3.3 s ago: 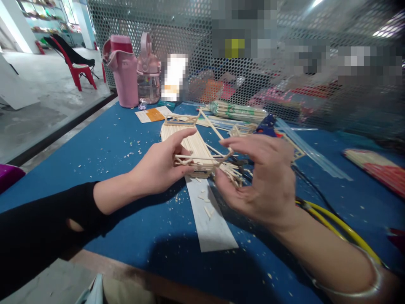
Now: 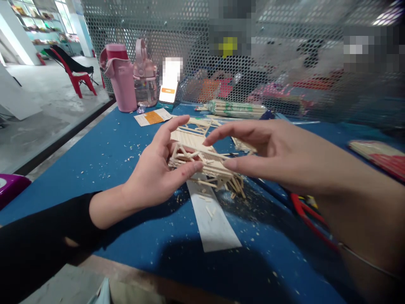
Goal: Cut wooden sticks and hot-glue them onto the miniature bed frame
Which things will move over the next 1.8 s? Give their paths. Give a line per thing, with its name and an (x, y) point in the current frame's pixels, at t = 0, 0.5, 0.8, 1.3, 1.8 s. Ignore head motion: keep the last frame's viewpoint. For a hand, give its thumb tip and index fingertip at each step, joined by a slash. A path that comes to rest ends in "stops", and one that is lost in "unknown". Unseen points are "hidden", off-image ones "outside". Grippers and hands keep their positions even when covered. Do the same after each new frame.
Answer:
miniature wooden stick bed frame: (202, 150) (200, 147) (199, 143) (201, 144) (199, 147)
left hand: (203, 165)/(194, 118) (203, 159)/(188, 118) (197, 151)/(180, 113) (198, 151)/(179, 114) (201, 155)/(184, 117)

